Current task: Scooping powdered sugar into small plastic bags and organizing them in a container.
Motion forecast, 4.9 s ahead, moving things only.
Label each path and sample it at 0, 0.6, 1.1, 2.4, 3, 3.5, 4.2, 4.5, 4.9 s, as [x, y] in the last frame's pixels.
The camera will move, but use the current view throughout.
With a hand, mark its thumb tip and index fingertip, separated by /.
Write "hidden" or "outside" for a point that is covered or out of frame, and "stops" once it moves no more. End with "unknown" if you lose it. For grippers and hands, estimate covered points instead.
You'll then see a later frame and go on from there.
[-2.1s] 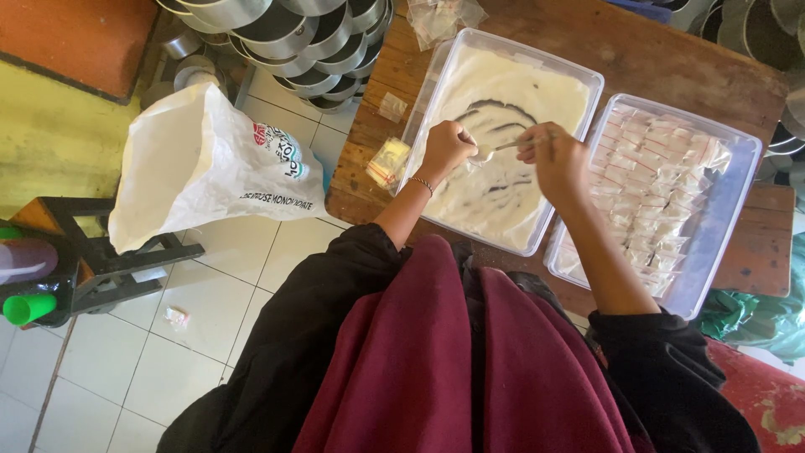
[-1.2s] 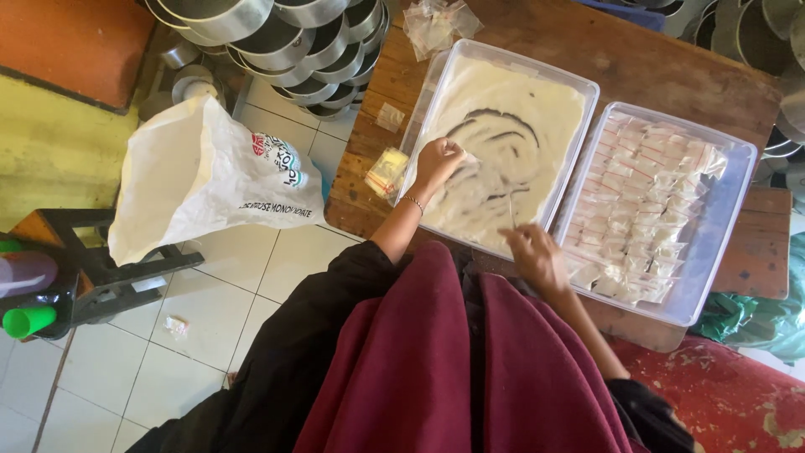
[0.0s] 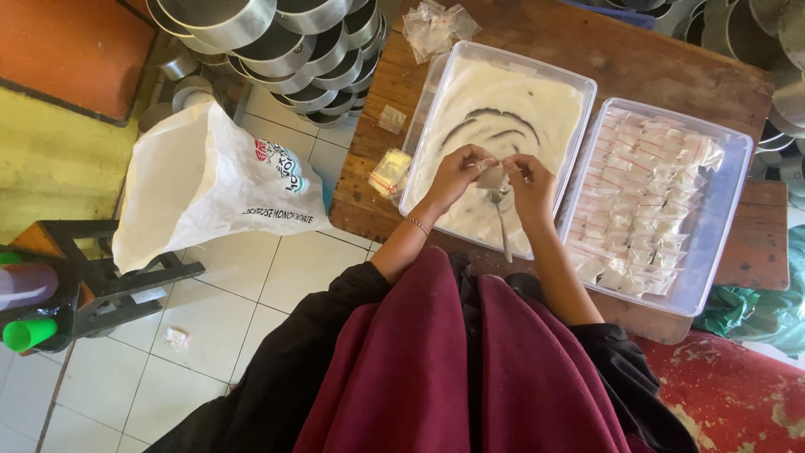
small clear zip bag: [492, 174] [501, 177] [560, 199] [731, 180] [733, 182] [695, 173] stops
small clear zip bag: [391, 120] [391, 120] [391, 120] [391, 120] [391, 120] [391, 120] [391, 120] [391, 120] [375, 118]
left hand: [487, 162]/[489, 158] [500, 167]/[502, 165] [564, 191]/[566, 192] [657, 219]/[663, 225] [649, 193]/[657, 200] [519, 151]/[534, 147] [349, 192]/[358, 181] [339, 193]/[349, 182] [338, 189]/[348, 181]
right hand: [507, 163]/[508, 161] [517, 171]/[513, 171] [575, 199]/[575, 200] [737, 193]/[748, 195] [719, 203]/[724, 188] [594, 146]/[593, 130] [378, 164]/[371, 161] [371, 141]/[367, 133] [370, 141]/[369, 121]

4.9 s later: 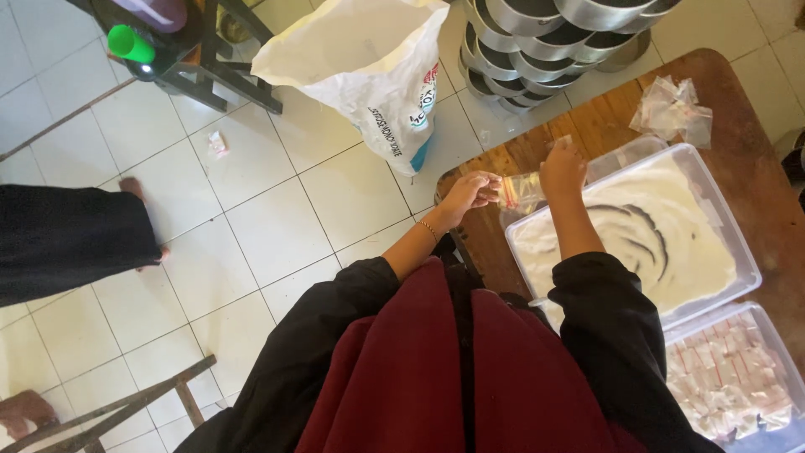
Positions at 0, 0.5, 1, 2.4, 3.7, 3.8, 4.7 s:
metal spoon: [538, 302] [538, 302] [538, 302] [538, 302] [538, 302] [538, 302] [596, 299]
small clear zip bag: [561, 143] hidden hidden [601, 263] [598, 289] [601, 292] [566, 217]
yellow pack of zip bags: [521, 190] [519, 190] [523, 192] [556, 211] stops
left hand: [484, 179]/[497, 179] [482, 177]/[496, 177] [482, 176]/[498, 175] [604, 275]/[598, 266] [612, 293]/[616, 291] [617, 295]/[621, 291] [582, 225]/[587, 222]
right hand: [542, 161]/[560, 145] [549, 160]/[554, 158] [551, 166]/[557, 164] [601, 280]/[613, 293] [611, 301]/[624, 314] [614, 303]/[628, 315] [650, 322]/[654, 317]

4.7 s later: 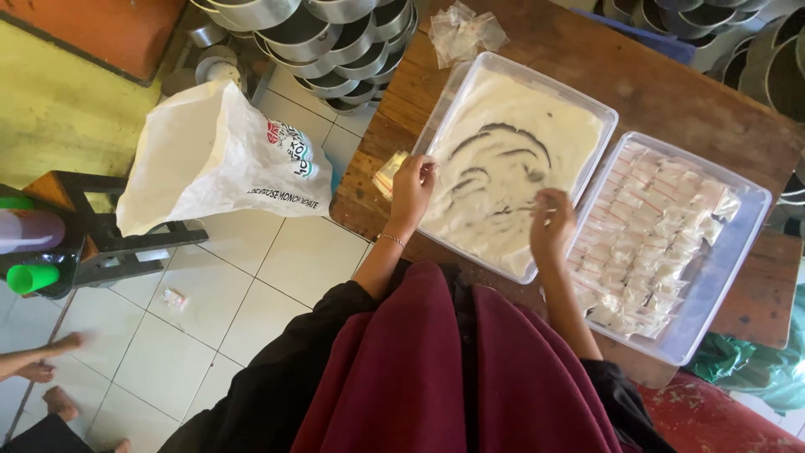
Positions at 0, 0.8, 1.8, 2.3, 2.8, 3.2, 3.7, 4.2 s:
metal spoon: [527, 208] [499, 164] [532, 178] [516, 167] [490, 167] [487, 167] [509, 165] [544, 143]
small clear zip bag: [430, 169] [417, 170] [468, 175] [472, 175] [481, 174] [482, 172] [482, 177] [458, 176]
left hand: [433, 167]/[433, 162] [426, 166]/[422, 163] [465, 171]/[461, 168] [467, 170]/[467, 166] [479, 166]/[478, 163] [487, 170]/[480, 167] [477, 170]/[473, 165] [451, 172]/[448, 168]
right hand: [538, 199]/[538, 192] [512, 151]/[496, 154] [574, 170]/[553, 175] [548, 152]/[530, 159] [500, 158]/[496, 159] [499, 162]/[496, 162] [519, 163]/[508, 157] [576, 151]/[562, 148]

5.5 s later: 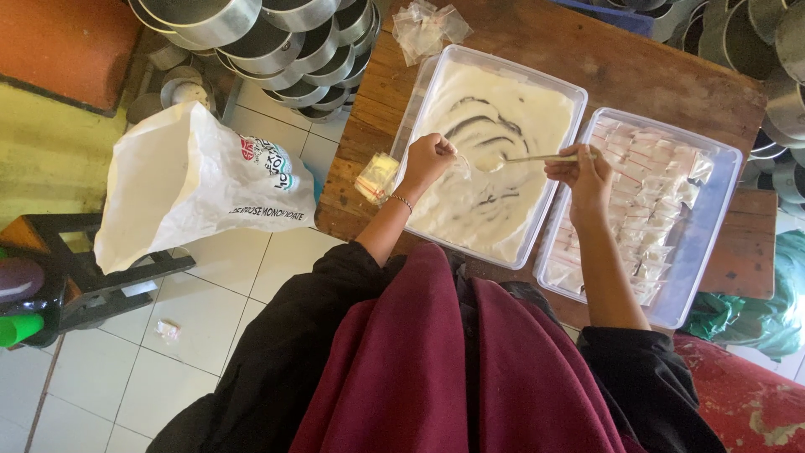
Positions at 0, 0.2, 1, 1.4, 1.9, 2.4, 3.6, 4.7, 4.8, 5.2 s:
metal spoon: [528, 159] [520, 149] [477, 159] [509, 180] [505, 223] [490, 235] stops
small clear zip bag: [460, 165] [463, 164] [463, 167] [460, 163] [475, 166] [491, 184] [516, 203] [694, 197] [691, 195] [675, 198]
left hand: [453, 156]/[448, 152] [457, 156]/[455, 151] [459, 159]/[453, 154] [454, 151]/[448, 150] [471, 151]/[470, 152] [496, 172]/[494, 168] [530, 192]/[533, 194] [604, 220]/[611, 217] [604, 219]/[609, 216] [581, 192]/[589, 189]
right hand: [586, 145]/[566, 154] [577, 130]/[556, 140] [489, 155]/[485, 151] [509, 193]/[507, 192] [497, 236]/[504, 219] [510, 181]/[509, 178] [544, 202]/[546, 202] [722, 203]/[724, 212] [720, 203]/[722, 206] [678, 185]/[688, 196]

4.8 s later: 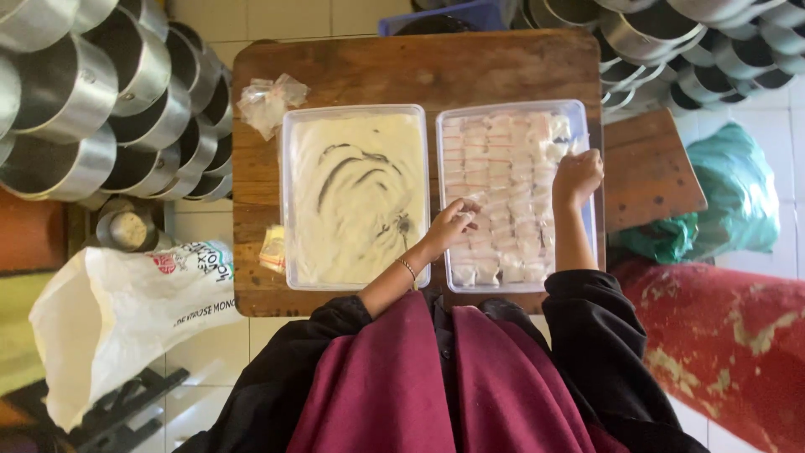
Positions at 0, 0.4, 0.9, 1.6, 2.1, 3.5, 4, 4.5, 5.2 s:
small clear zip bag: [579, 146] [564, 154] [554, 124] stops
yellow pack of zip bags: [273, 248] [273, 248] [273, 248] [251, 259] [264, 253] [259, 261] [255, 262] [252, 264] [256, 252]
small clear zip bag: hidden hidden hidden hidden hidden hidden hidden [223, 257] [246, 245]
left hand: [470, 215]/[477, 209] [440, 199]/[448, 193] [311, 225]/[318, 215] [242, 275]/[245, 265] [254, 280]/[257, 270] [250, 293]/[250, 280] [247, 292]/[250, 279] [243, 292]/[246, 280] [247, 245]/[242, 243]
right hand: [576, 156]/[578, 159] [532, 156]/[545, 161] [372, 157]/[374, 155] [229, 263]/[223, 254] [257, 256]/[240, 248] [246, 273]/[231, 259] [238, 274]/[233, 262] [218, 256]/[225, 252] [249, 241]/[250, 240]

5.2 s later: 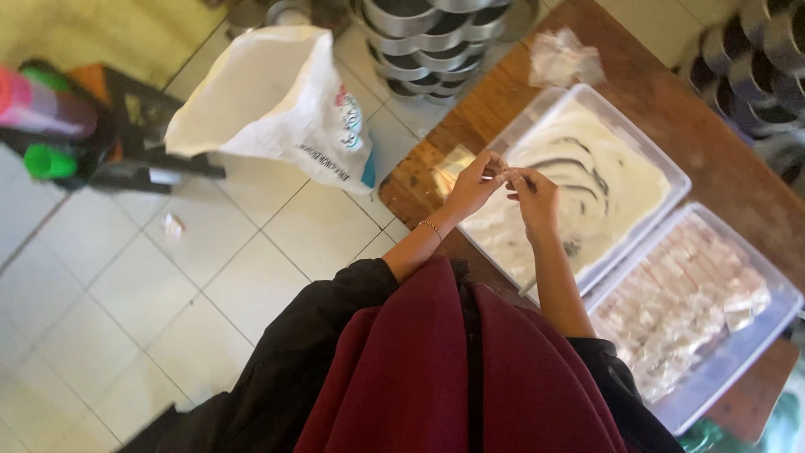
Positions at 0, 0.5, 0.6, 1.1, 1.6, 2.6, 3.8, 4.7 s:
metal spoon: [530, 287] [530, 287] [530, 287] [530, 287] [530, 287] [530, 287] [547, 232] [583, 240]
small clear zip bag: [506, 174] [564, 205] [574, 209] [573, 230] [557, 239] [566, 232] [515, 180] [537, 206]
left hand: [509, 175]/[503, 169] [561, 199]/[562, 194] [566, 204]/[559, 199] [571, 226]/[571, 225] [564, 231]/[554, 232] [559, 238]/[563, 232] [519, 184]/[517, 180] [542, 201]/[537, 199]
right hand: [514, 174]/[509, 172] [573, 210]/[569, 204] [575, 215]/[573, 212] [575, 235]/[576, 236] [563, 243]/[565, 237] [573, 240]/[579, 240] [571, 239]/[561, 235] [638, 251]/[622, 247]

